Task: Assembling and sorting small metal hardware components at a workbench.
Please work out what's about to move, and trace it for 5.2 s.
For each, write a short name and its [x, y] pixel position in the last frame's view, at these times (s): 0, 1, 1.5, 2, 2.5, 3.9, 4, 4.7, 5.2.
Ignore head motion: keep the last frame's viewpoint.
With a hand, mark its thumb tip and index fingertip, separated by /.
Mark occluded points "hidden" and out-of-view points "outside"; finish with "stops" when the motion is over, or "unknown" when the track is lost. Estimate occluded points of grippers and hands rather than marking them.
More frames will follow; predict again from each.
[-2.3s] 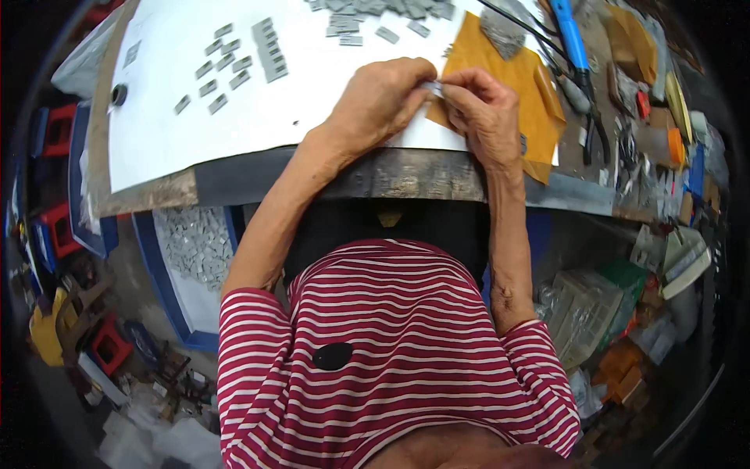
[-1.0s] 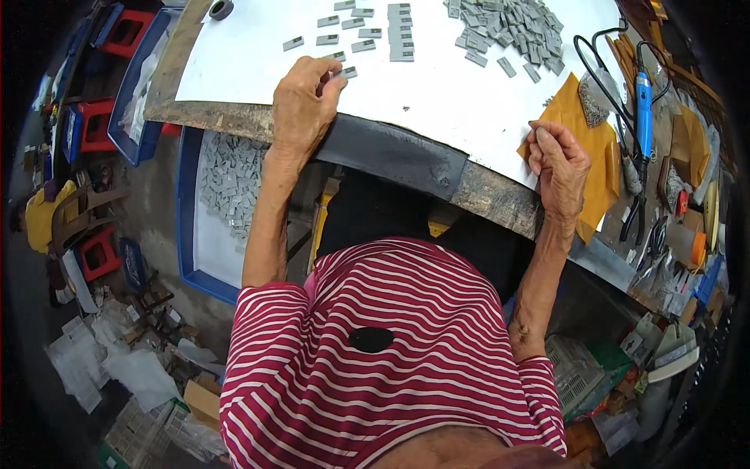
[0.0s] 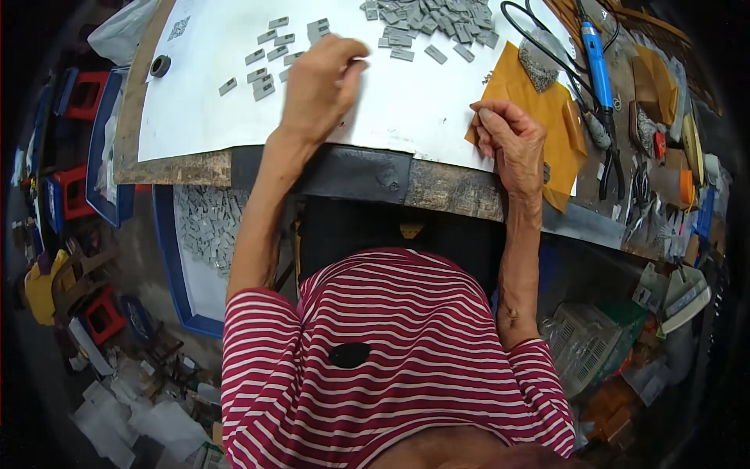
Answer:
small gray rectangular plate: [402, 55] [404, 65] [404, 72] [404, 71] [407, 65] [456, 87] [459, 89] [462, 98] [463, 99]
left hand: [363, 64]/[367, 55] [400, 66]/[404, 60] [403, 71]/[401, 59] [401, 71]/[400, 60] [404, 66]/[405, 55] [449, 78]/[451, 78] [452, 79]/[454, 79] [455, 88]/[459, 91] [457, 103]/[462, 92]
right hand: [486, 112]/[475, 108] [529, 143]/[524, 137] [551, 172]/[553, 166] [548, 172]/[551, 169] [550, 170]/[555, 169] [480, 96]/[476, 91] [475, 96]/[474, 93] stops

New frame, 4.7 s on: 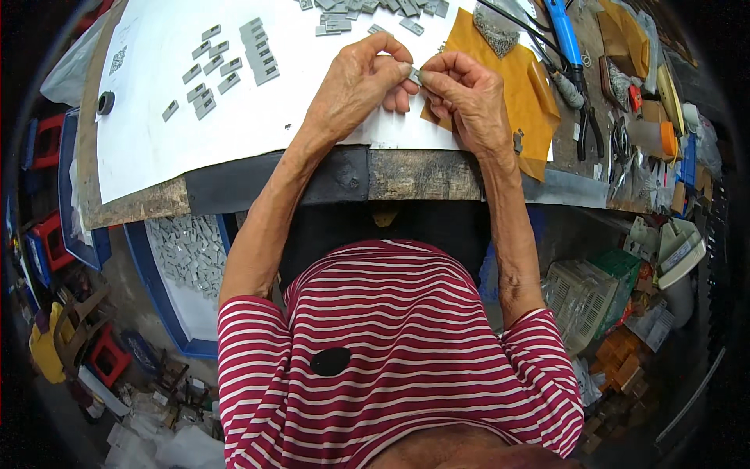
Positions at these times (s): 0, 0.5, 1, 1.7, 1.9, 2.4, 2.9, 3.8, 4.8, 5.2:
small gray rectangular plate: [414, 75] [415, 77] [406, 88] [217, 122] [216, 123] [209, 108] [206, 105] [200, 100] stops
small gray rectangular plate: [377, 29] [377, 29] [377, 29] [377, 29] [377, 29] [377, 29] [377, 29] [373, 36] [396, 51] [395, 53]
left hand: [404, 66]/[410, 68] [409, 82]/[414, 69] [397, 93]/[400, 77] [218, 128]/[208, 119] [218, 128]/[208, 119] [205, 115]/[201, 110] [210, 96]/[212, 90] [362, 34]/[374, 28] [394, 61]/[398, 44] [394, 63]/[397, 46]
right hand: [425, 75]/[423, 72] [429, 74]/[427, 73] [427, 80]/[419, 79] [430, 79]/[420, 77] [431, 79]/[421, 77] [434, 81]/[423, 79] [434, 78]/[422, 79] [532, 125]/[523, 117] [528, 136]/[530, 133] [526, 134]/[529, 133]

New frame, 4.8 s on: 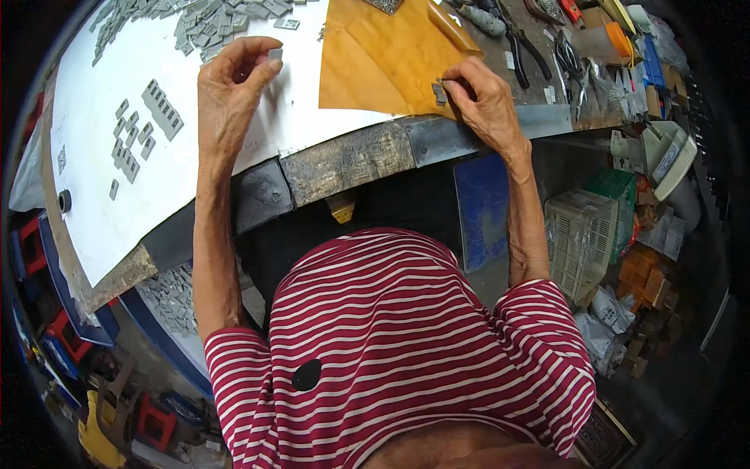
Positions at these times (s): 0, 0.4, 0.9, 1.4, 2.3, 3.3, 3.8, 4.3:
small gray rectangular plate: [275, 55] [276, 57] [273, 58] [270, 57] [283, 67] [296, 67] [303, 69] [305, 73]
tiny metal clip: hidden hidden hidden [455, 65] [349, 58] [316, 66] [316, 69] [314, 72]
left hand: [277, 66]/[277, 48] [278, 68]/[277, 50] [275, 70]/[274, 51] [274, 69]/[273, 49] [286, 70]/[286, 54] [291, 65]/[296, 58] [295, 69]/[300, 61] [299, 73]/[305, 63]
right hand: [451, 82]/[453, 78] [449, 81]/[454, 80] [450, 83]/[454, 81] [460, 70]/[461, 74] [358, 59]/[348, 53] [326, 64]/[320, 55] [324, 65]/[325, 59] [323, 69]/[320, 64]

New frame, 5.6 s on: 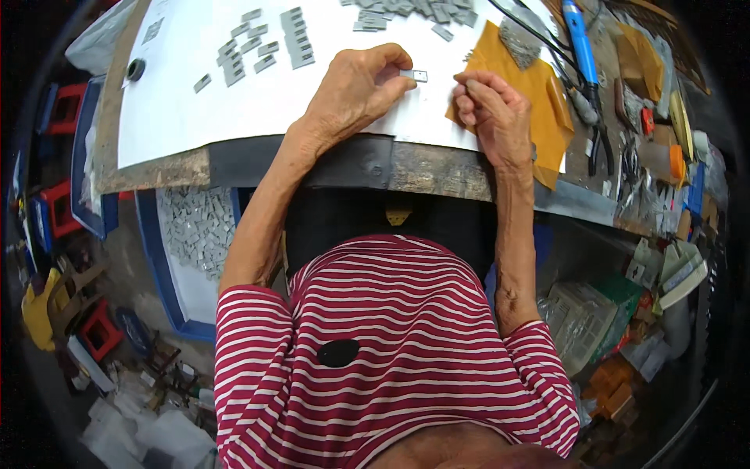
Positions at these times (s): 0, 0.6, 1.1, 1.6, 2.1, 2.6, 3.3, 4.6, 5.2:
small gray rectangular plate: [415, 75] [275, 85] [276, 88] [273, 66] [267, 64] stops
small gray rectangular plate: [443, 33] [443, 33] [443, 33] [443, 33] [443, 33] [449, 43] [459, 60] [461, 74] [470, 78]
left hand: [409, 83]/[405, 68] [274, 92]/[265, 85] [273, 93]/[266, 86] [270, 71]/[265, 66] [360, 41]/[359, 35] [441, 34]/[452, 28] [458, 64]/[455, 56] [458, 66]/[467, 61] [464, 72]/[473, 61]
right hand: [472, 83]/[459, 77] [473, 86]/[461, 82] [477, 89]/[463, 84] [478, 91]/[465, 85] [473, 91]/[460, 88] [468, 93]/[456, 91] [543, 123]/[534, 116] [537, 149]/[541, 146] [555, 133]/[548, 137]

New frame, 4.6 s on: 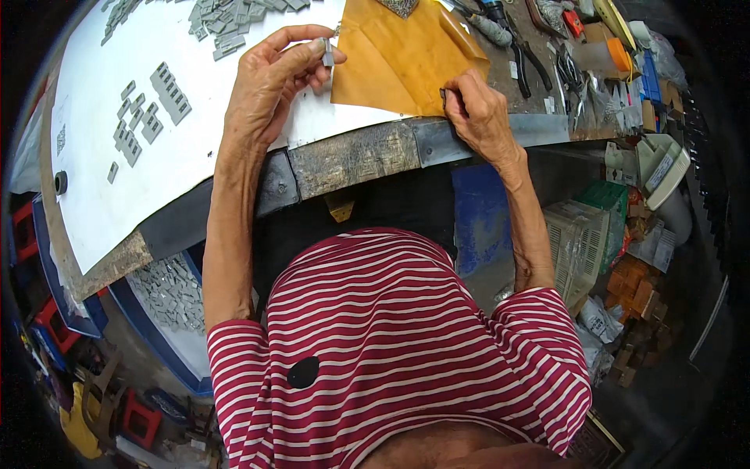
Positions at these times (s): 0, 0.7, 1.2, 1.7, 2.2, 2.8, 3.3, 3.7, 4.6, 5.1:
small gray rectangular plate: [327, 53] [336, 53] [334, 48] [330, 44] [330, 43] [333, 48] [339, 53] [343, 55] [340, 62] [346, 70]
tiny metal clip: hidden [455, 71] [371, 47] [366, 50] [368, 53] [371, 57] [358, 58] [357, 60] [353, 64] [355, 68]
left hand: [319, 47]/[331, 36] [325, 51]/[336, 33] [330, 54]/[333, 37] [323, 51]/[327, 34] [324, 47]/[328, 33] [329, 52]/[332, 36] [334, 60]/[340, 41] [340, 61]/[344, 40] [339, 54]/[344, 45] [339, 61]/[349, 57]
right hand: [452, 92]/[455, 87] [464, 68]/[458, 76] [382, 42]/[375, 48] [378, 54]/[380, 49] [365, 67]/[372, 62] [378, 58]/[383, 58] [367, 53]/[365, 56] [366, 57]/[365, 60] [361, 63]/[363, 58] [362, 71]/[365, 64]

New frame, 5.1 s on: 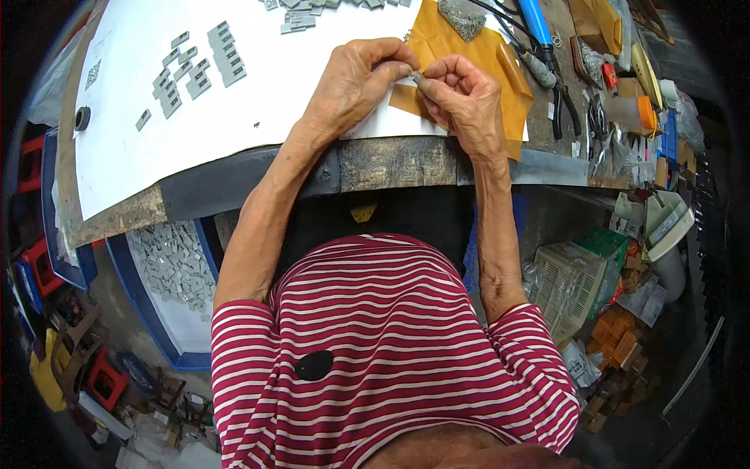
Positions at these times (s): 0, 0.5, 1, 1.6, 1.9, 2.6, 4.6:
small gray rectangular plate: [409, 77] [407, 90] [406, 98] [425, 83] [422, 82] [416, 73] [197, 115]
left hand: [404, 68]/[413, 66] [410, 71]/[421, 60] [407, 76]/[421, 65] [419, 86]/[423, 71] [417, 87]/[421, 71] [411, 77]/[412, 61] [198, 122]/[192, 112]
right hand: [424, 83]/[427, 77] [421, 91]/[424, 83] [416, 98]/[419, 92] [439, 80]/[440, 76] [434, 81]/[434, 77] [438, 69]/[429, 68] [424, 77]/[428, 73]

